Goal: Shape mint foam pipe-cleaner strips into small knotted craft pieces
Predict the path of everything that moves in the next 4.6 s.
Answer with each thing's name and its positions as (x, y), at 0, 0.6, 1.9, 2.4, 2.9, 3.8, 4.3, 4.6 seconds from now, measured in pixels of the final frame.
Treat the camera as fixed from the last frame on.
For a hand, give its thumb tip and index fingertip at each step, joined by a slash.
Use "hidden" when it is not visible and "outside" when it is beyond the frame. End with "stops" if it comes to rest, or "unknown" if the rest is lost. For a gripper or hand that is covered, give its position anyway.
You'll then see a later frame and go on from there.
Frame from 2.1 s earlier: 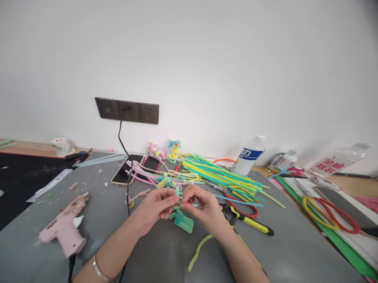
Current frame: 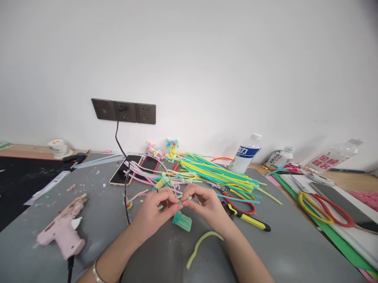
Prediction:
small folded mint pipe-cleaner piece: (180, 202) (182, 195) (174, 202) (172, 204) (171, 203) (172, 204) (178, 194) (179, 195)
long mint pipe-cleaner strip: hidden hidden hidden hidden (182, 196) (200, 186) stops
left hand: (181, 203)/(177, 210) (176, 198)/(176, 203) (170, 207)/(170, 208) (167, 207)/(168, 207) (164, 205)/(164, 204) (166, 202)/(170, 205) (174, 195)/(175, 192) (174, 196)/(176, 196)
right hand: (181, 201)/(181, 203) (179, 194)/(181, 198) (179, 200)/(179, 203) (177, 204)/(177, 206) (186, 200)/(185, 202) (187, 185)/(184, 188) (184, 187)/(186, 192) (184, 188)/(186, 191)

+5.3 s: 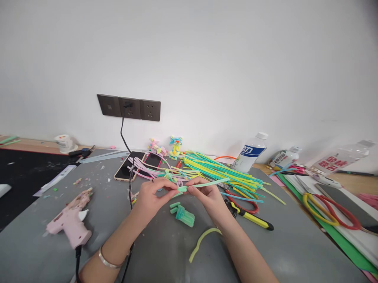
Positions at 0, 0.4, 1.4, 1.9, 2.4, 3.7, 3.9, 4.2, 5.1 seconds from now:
small folded mint pipe-cleaner piece: (182, 189) (185, 194) (188, 205) (188, 208) (176, 203) (176, 203) (176, 203) (176, 203) hidden
long mint pipe-cleaner strip: (204, 185) (208, 191) (199, 189) (197, 191) (197, 181) (196, 191) (197, 189) (199, 190) (197, 192)
left hand: (176, 188)/(177, 191) (177, 193)/(177, 195) (180, 203)/(182, 205) (182, 206)/(185, 201) (176, 194)/(178, 193) (187, 210)/(183, 216) (186, 200)/(184, 206) (182, 195)/(182, 200) (182, 193)/(180, 205)
right hand: (187, 186)/(187, 186) (190, 194)/(192, 195) (194, 200)/(194, 207) (193, 204)/(196, 210) (189, 184)/(188, 187) (187, 203)/(185, 202) (185, 196)/(186, 195) stops

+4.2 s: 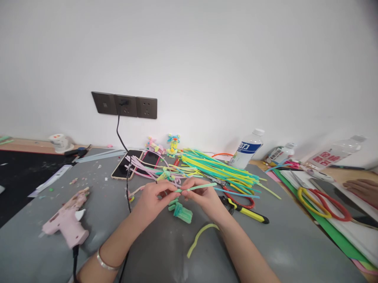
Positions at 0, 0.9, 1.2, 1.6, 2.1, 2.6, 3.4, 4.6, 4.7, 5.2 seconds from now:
long mint pipe-cleaner strip: (196, 187) (194, 189) (191, 188) (191, 189) (191, 191) (194, 187) (196, 188) (189, 201) stops
left hand: (179, 193)/(180, 197) (179, 191)/(177, 202) (178, 190)/(170, 204) (178, 193)/(168, 204) (178, 195)/(168, 206) (180, 197)/(178, 204) (178, 197)/(177, 200) (180, 187)/(179, 192) (180, 187)/(178, 194) (182, 192)/(176, 200)
right hand: (181, 192)/(182, 192) (181, 193)/(182, 193) (180, 193)/(181, 194) (179, 195)/(178, 195) (178, 196)/(179, 198) (184, 190)/(184, 194) (187, 192)/(187, 195) (183, 195)/(180, 198) (182, 194)/(179, 197) (182, 199)/(185, 203)

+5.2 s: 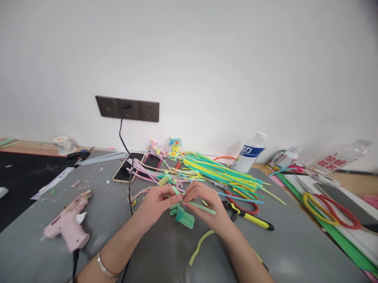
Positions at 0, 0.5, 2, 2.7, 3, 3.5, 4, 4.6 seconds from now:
long mint pipe-cleaner strip: (192, 204) (188, 204) (187, 200) (187, 199) (189, 198) (188, 199) (184, 199) (183, 199)
left hand: (184, 196)/(178, 204) (181, 193)/(174, 202) (182, 190)/(171, 201) (189, 205)/(175, 212) (188, 199)/(182, 211) (185, 195)/(178, 203) (180, 187)/(173, 195) (182, 193)/(173, 198)
right hand: (184, 204)/(187, 208) (183, 200)/(185, 206) (179, 201)/(184, 203) (183, 207)/(183, 198) (184, 199)/(185, 200) (184, 202)/(186, 205) (182, 199)/(182, 203) (183, 198)/(184, 203)

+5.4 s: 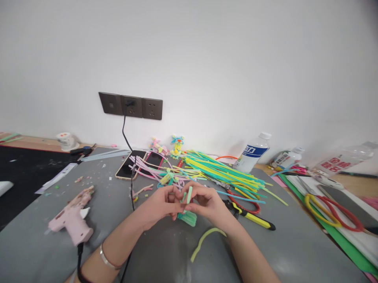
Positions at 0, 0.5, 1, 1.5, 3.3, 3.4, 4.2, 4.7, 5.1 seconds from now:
long mint pipe-cleaner strip: (188, 200) (189, 194) (189, 195) (188, 193) (185, 190) (184, 190) (179, 187) (174, 185) (174, 185)
left hand: (192, 208)/(180, 204) (189, 196)/(180, 194) (190, 197)/(180, 195) (185, 190)/(184, 183) (186, 190)/(180, 200) (187, 189)/(180, 200) (188, 197)/(184, 206) (182, 185)/(177, 194) (182, 185)/(180, 193)
right hand: (184, 208)/(186, 206) (187, 194)/(188, 195) (187, 195)/(188, 197) (189, 193)/(190, 196) (210, 209)/(200, 193) (195, 188)/(187, 183) (181, 186)/(183, 192) (179, 187)/(179, 187) (178, 188)/(176, 188)

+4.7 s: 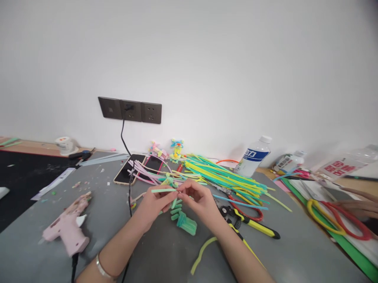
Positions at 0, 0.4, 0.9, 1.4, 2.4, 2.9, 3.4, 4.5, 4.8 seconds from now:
long mint pipe-cleaner strip: (173, 191) (173, 191) (173, 196) (173, 196) (180, 197) (178, 201) (179, 202) (174, 198) (177, 197)
left hand: (181, 191)/(176, 200) (181, 192)/(179, 200) (181, 198)/(179, 208) (181, 195)/(180, 203) (178, 195)/(177, 194) (182, 201)/(177, 212) (184, 200)/(178, 211) (179, 191)/(171, 201) (183, 199)/(174, 209)
right hand: (178, 193)/(178, 193) (177, 195)/(175, 194) (177, 199)/(176, 201) (178, 197)/(177, 199) (183, 187)/(185, 194) (178, 192)/(180, 195) (178, 192)/(179, 194) (178, 199)/(177, 205) (180, 197)/(180, 200)

